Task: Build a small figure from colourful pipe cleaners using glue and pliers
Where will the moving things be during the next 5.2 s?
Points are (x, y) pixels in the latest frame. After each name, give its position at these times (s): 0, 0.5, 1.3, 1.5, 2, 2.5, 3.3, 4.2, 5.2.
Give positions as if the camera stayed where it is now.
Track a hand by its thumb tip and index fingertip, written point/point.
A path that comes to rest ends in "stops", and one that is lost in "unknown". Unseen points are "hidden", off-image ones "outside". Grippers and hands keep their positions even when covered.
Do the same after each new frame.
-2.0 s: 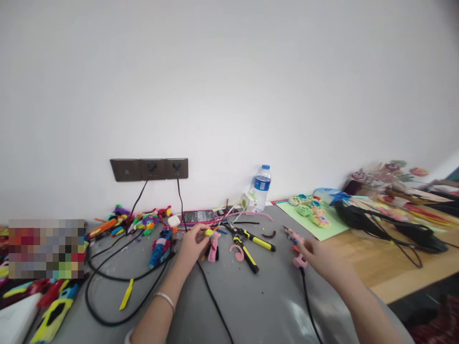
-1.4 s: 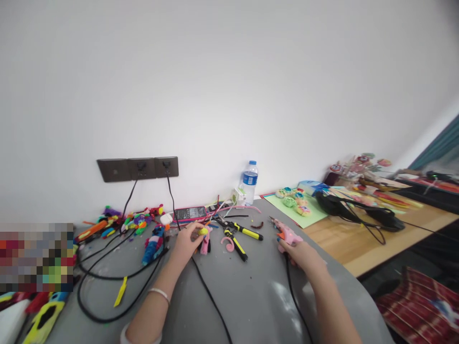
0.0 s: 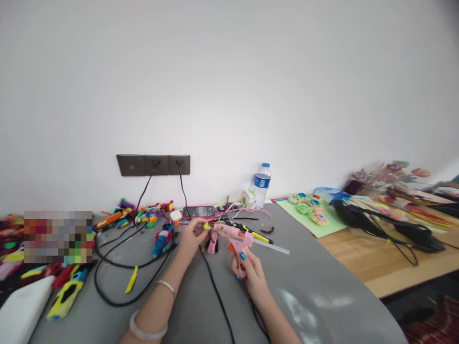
pink hot glue gun: (238, 239) (237, 244) (237, 244) (237, 243) (233, 247) (236, 244) (233, 246) (237, 244) (315, 254)
right hand: (239, 252)/(232, 264) (238, 255)/(227, 260) (238, 255)/(228, 261) (237, 254)/(229, 263) (234, 258)/(229, 270) (237, 255)/(232, 269) (234, 259)/(231, 273) (236, 256)/(231, 267) (316, 248)/(306, 258)

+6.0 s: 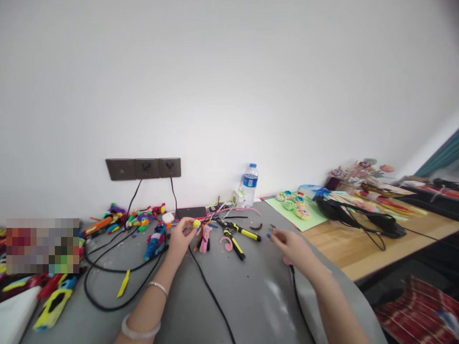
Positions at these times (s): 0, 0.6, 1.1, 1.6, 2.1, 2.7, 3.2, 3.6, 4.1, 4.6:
pink hot glue gun: (288, 256) (291, 245) stops
curled pink pipe cleaner: (227, 244) (223, 240) (209, 208) (204, 210) (205, 210) (205, 211) (203, 212) (203, 211) (203, 210) (199, 218)
left hand: (198, 228)/(195, 223) (207, 234)/(206, 227) (202, 227)/(202, 219) (201, 226)/(200, 220) (200, 224)/(200, 218) (201, 226)/(201, 220) (202, 227)/(201, 221) (198, 225)/(195, 219) (195, 225)/(191, 220) (196, 224)/(191, 226)
right hand: (270, 237)/(269, 242) (228, 245)/(225, 245) (206, 212)/(207, 208) (202, 216)/(204, 216) (204, 213)/(202, 215) (204, 214)/(202, 213) (204, 216)/(205, 218) (207, 213)/(208, 214) (206, 214)/(207, 215) (202, 222)/(201, 224)

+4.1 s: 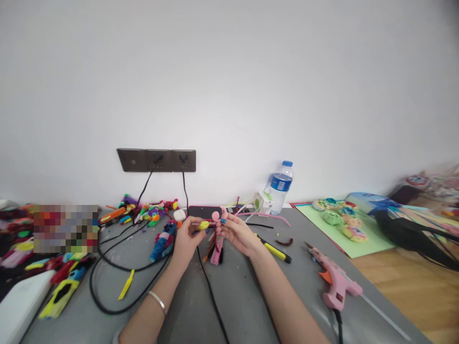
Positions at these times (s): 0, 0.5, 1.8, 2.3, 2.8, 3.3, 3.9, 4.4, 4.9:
yellow pipe cleaner roll: (204, 225) (204, 228) (202, 224) (203, 223) (202, 220) (220, 250) (229, 273) stops
curled pink pipe cleaner: (217, 215) (211, 225) (211, 220) (212, 222) (211, 223) (226, 255) (229, 283) stops
left hand: (207, 231)/(202, 224) (207, 230)/(201, 230) (204, 229)/(202, 225) (203, 229)/(204, 223) (200, 225)/(202, 220) (217, 241)/(217, 243) (235, 265)/(238, 264) (229, 268)/(237, 265) (231, 272)/(235, 271)
right hand: (221, 220)/(221, 220) (215, 231)/(213, 231) (217, 221)/(220, 222) (216, 219)/(217, 220) (241, 207)/(239, 206) (246, 208)/(246, 208) stops

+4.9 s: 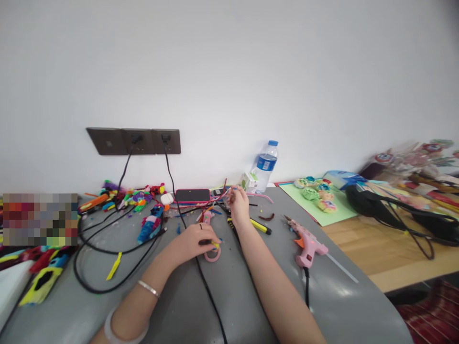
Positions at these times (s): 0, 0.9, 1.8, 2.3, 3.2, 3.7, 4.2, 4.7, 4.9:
yellow pipe cleaner roll: (216, 247) (215, 245) (216, 244) (216, 244) (216, 244) (217, 245) (215, 245) (195, 212) (198, 217)
curled pink pipe cleaner: (214, 256) (213, 256) (213, 256) (213, 256) (213, 256) (213, 256) (213, 256) (198, 219) (199, 223)
left hand: (217, 247)/(221, 246) (218, 247)/(219, 248) (215, 246)/(220, 239) (216, 246)/(219, 245) (215, 247)/(220, 246) (215, 247)/(221, 247) (214, 248)/(219, 247) (197, 212)/(198, 205) (198, 217)/(198, 211)

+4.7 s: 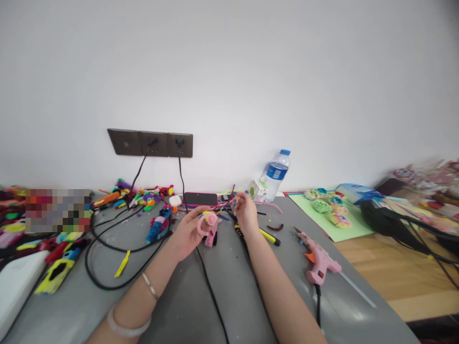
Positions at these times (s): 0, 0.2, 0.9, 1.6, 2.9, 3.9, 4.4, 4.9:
yellow pipe cleaner roll: (205, 216) (207, 221) (204, 223) (205, 215) (221, 244) stops
curled pink pipe cleaner: (208, 223) (208, 227) (213, 227) (213, 228) (218, 252) stops
left hand: (207, 216)/(207, 209) (208, 221)/(208, 215) (209, 225)/(205, 219) (209, 226)/(199, 220) (222, 242)/(230, 244) (223, 243)/(227, 248) stops

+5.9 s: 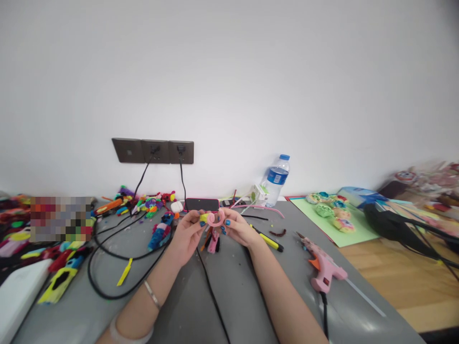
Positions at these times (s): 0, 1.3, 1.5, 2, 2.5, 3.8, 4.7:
yellow pipe cleaner roll: (204, 219) (206, 218) (207, 219) (198, 222) (205, 221) (222, 260) (222, 260)
curled pink pipe cleaner: (214, 220) (214, 225) (214, 226) (200, 221) (207, 228) (219, 267) (219, 266)
left hand: (204, 221)/(198, 215) (205, 219)/(203, 214) (206, 219)/(204, 215) (200, 217)/(201, 213) (205, 218)/(205, 215) (224, 258)/(228, 262) (225, 259)/(227, 264)
right hand: (225, 222)/(219, 220) (223, 214)/(223, 216) (227, 209)/(227, 211) (234, 200)/(235, 206) (235, 201)/(234, 209) (242, 201)/(241, 197) (242, 200)/(242, 197)

